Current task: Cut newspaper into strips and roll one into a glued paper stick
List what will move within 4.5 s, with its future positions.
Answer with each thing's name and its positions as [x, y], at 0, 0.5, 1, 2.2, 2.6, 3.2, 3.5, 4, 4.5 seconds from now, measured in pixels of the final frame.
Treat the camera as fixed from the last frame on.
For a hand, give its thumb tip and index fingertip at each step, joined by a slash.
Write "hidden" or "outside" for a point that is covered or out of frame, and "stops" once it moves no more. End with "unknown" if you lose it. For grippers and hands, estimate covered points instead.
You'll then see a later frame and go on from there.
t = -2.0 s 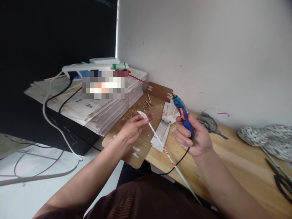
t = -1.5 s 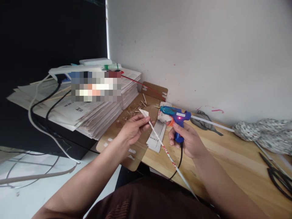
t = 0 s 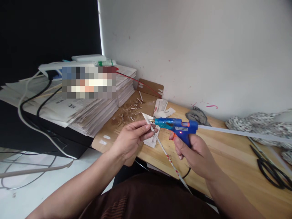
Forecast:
blue hot glue gun: [180, 128] [183, 129] [185, 129] [184, 129] [198, 118] [185, 108] [184, 105] [194, 112] [210, 109]
rolled paper stick: [167, 155] [168, 155] [169, 155] [166, 153] [168, 151] [171, 154] [172, 157] [182, 156] [197, 153]
newspaper strip with red print: [157, 119] [157, 119] [157, 119] [157, 119] [157, 119] [159, 120] [159, 119] [155, 130] [155, 130]
left hand: [151, 126]/[153, 123] [154, 126]/[155, 124] [155, 126]/[156, 125] [152, 126]/[154, 125] [153, 124]/[154, 122] [153, 127]/[154, 124] [158, 133]/[157, 130] [171, 127]/[170, 125] [189, 123]/[192, 121]
right hand: [173, 137]/[170, 141] [176, 139]/[181, 150] [178, 140]/[183, 151] [176, 138]/[184, 147] [192, 124]/[184, 125] [180, 107]/[178, 109] [181, 107]/[174, 110] [187, 115]/[182, 117] [193, 115]/[196, 112]

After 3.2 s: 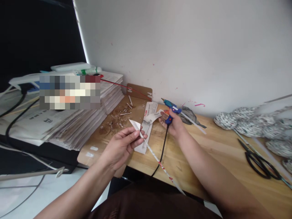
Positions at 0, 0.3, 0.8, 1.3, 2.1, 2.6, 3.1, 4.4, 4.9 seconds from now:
blue hot glue gun: [172, 110] [169, 108] [178, 114] [193, 109] [194, 115] [191, 116] [186, 119] [188, 117] [190, 119]
rolled paper stick: [158, 160] [157, 165] [168, 162] [185, 155] [182, 153] [183, 152] [192, 160] [192, 153] [187, 149]
left hand: [140, 133]/[140, 130] [143, 139]/[143, 137] [156, 132]/[155, 130] [176, 125]/[178, 123] [177, 126]/[180, 125] [176, 124]/[180, 123] [171, 118]/[174, 117] [170, 117]/[172, 115] [168, 115]/[169, 114]
right hand: [168, 109]/[166, 111] [166, 110]/[161, 113] [171, 118]/[168, 120] [178, 117]/[181, 114] [180, 121]/[184, 119] [180, 120]/[182, 120] [176, 125]/[175, 123] [182, 120]/[179, 122] [184, 121]/[179, 125]

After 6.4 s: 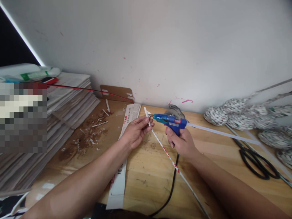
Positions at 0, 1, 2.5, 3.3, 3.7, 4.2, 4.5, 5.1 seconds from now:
right hand: [166, 128]/[171, 140] [165, 129]/[167, 136] [164, 132]/[166, 137] [167, 130]/[170, 140] [168, 129]/[171, 141] [168, 129]/[170, 141] [167, 129]/[169, 140] [167, 126]/[163, 129]

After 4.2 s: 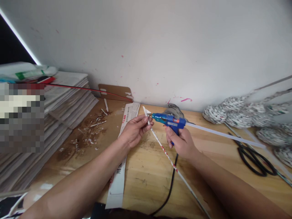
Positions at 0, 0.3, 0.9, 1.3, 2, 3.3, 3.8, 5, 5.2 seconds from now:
blue hot glue gun: [172, 122] [172, 122] [171, 120] [172, 120] [172, 119] [172, 121] [173, 120] [180, 113] [179, 113]
rolled paper stick: [172, 162] [171, 162] [172, 161] [172, 161] [171, 161] [172, 161] [172, 161] [176, 168] [177, 170]
left hand: [148, 118]/[150, 117] [149, 119]/[150, 117] [148, 119]/[150, 117] [149, 118]/[149, 117] [149, 118]/[149, 117] [149, 118]/[149, 117] [148, 119]/[148, 117] [158, 128]/[161, 127] [160, 130]/[162, 128]
right hand: [167, 128]/[169, 140] [166, 127]/[168, 139] [166, 125]/[162, 128] [167, 124]/[162, 128] [167, 124]/[170, 134] [166, 126]/[168, 134] [166, 127]/[168, 132] [164, 122]/[168, 118] [162, 124]/[166, 118]

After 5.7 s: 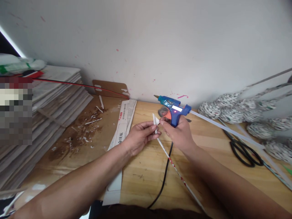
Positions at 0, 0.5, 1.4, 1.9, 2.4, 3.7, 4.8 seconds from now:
blue hot glue gun: [175, 109] [175, 109] [174, 113] [169, 116] stops
rolled paper stick: [174, 165] [174, 165] [169, 156] stops
left hand: [159, 127]/[159, 125] [157, 126]/[155, 125] [147, 118]/[147, 115] [145, 115]/[145, 114] stops
right hand: [161, 120]/[163, 115] [160, 120]/[163, 115] [167, 118]/[163, 121] [162, 123]/[158, 126] [163, 123]/[161, 129] [163, 123]/[165, 132] [162, 123]/[165, 133]

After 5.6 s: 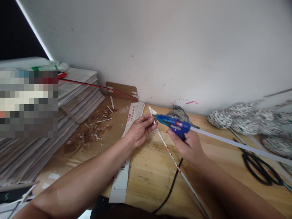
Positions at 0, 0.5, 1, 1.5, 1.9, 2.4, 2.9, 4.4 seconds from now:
right hand: [169, 132]/[170, 136] [169, 131]/[171, 137] [173, 130]/[172, 137] [172, 130]/[176, 139] [172, 130]/[172, 136] [172, 129]/[176, 139] [173, 129]/[176, 139] [172, 129]/[175, 136]

